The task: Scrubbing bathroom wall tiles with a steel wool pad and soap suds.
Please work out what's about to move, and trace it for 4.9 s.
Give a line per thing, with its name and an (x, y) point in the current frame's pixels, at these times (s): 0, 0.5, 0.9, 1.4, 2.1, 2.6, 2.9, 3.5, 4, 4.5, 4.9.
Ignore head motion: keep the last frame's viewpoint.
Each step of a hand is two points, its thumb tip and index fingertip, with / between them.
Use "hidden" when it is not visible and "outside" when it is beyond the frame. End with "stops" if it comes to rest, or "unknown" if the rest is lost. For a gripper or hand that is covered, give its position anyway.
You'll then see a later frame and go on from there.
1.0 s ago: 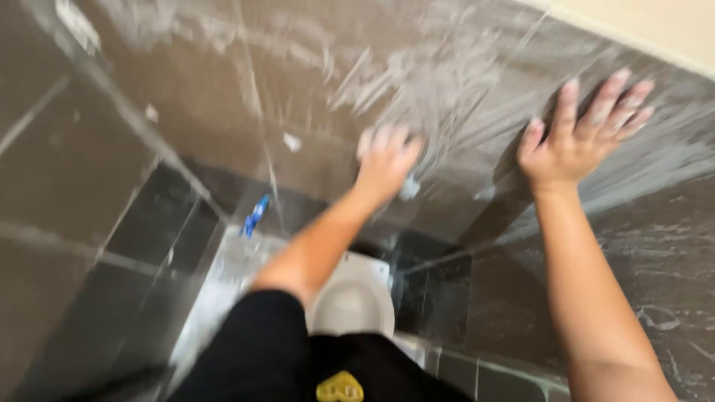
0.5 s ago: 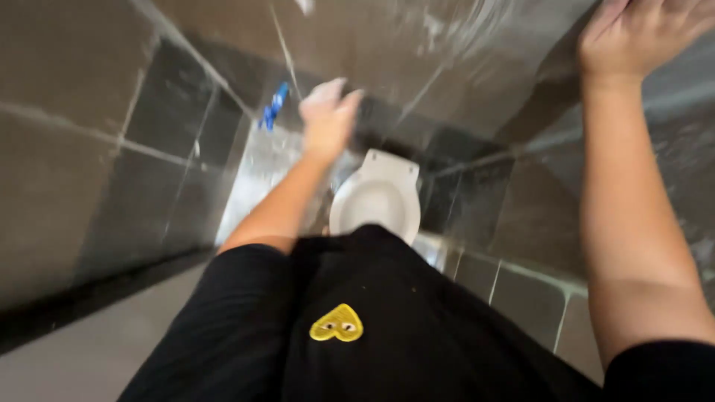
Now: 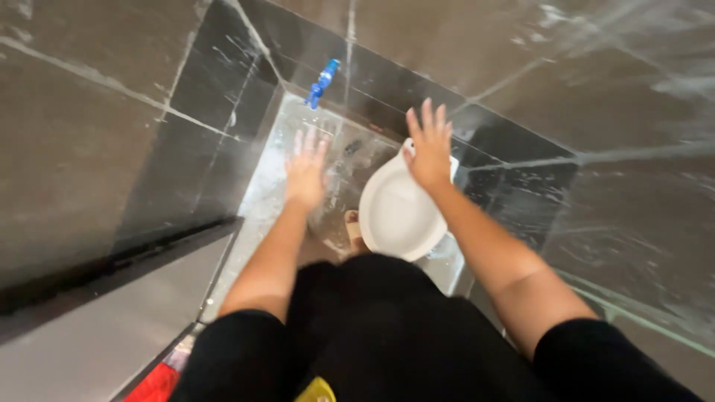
soapy steel wool pad: (353, 147) (353, 147) (361, 152) (356, 120) hidden hidden hidden hidden hidden hidden hidden
left hand: (326, 180)/(325, 138) (322, 202)/(320, 175) (303, 206)/(307, 180) (306, 204)/(296, 166) outside outside outside outside outside (237, 0)/outside (256, 23)/outside
right hand: (404, 150)/(412, 111) (366, 190)/(367, 169) (374, 169)/(372, 158) (364, 164)/(369, 149) outside outside outside outside outside outside outside

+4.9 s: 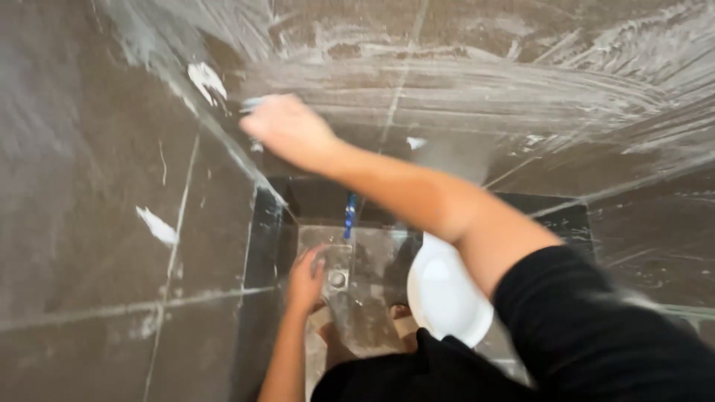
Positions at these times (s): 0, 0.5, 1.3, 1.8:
soapy steel wool pad: (255, 107) (602, 154) outside (440, 55)
left hand: (320, 264)/(321, 246) (358, 235)/(359, 217) (438, 32)/outside (425, 91)/(431, 80)
right hand: (270, 135)/(271, 130) (589, 163)/(589, 161) (477, 168)/(481, 136) (499, 211)/(499, 199)

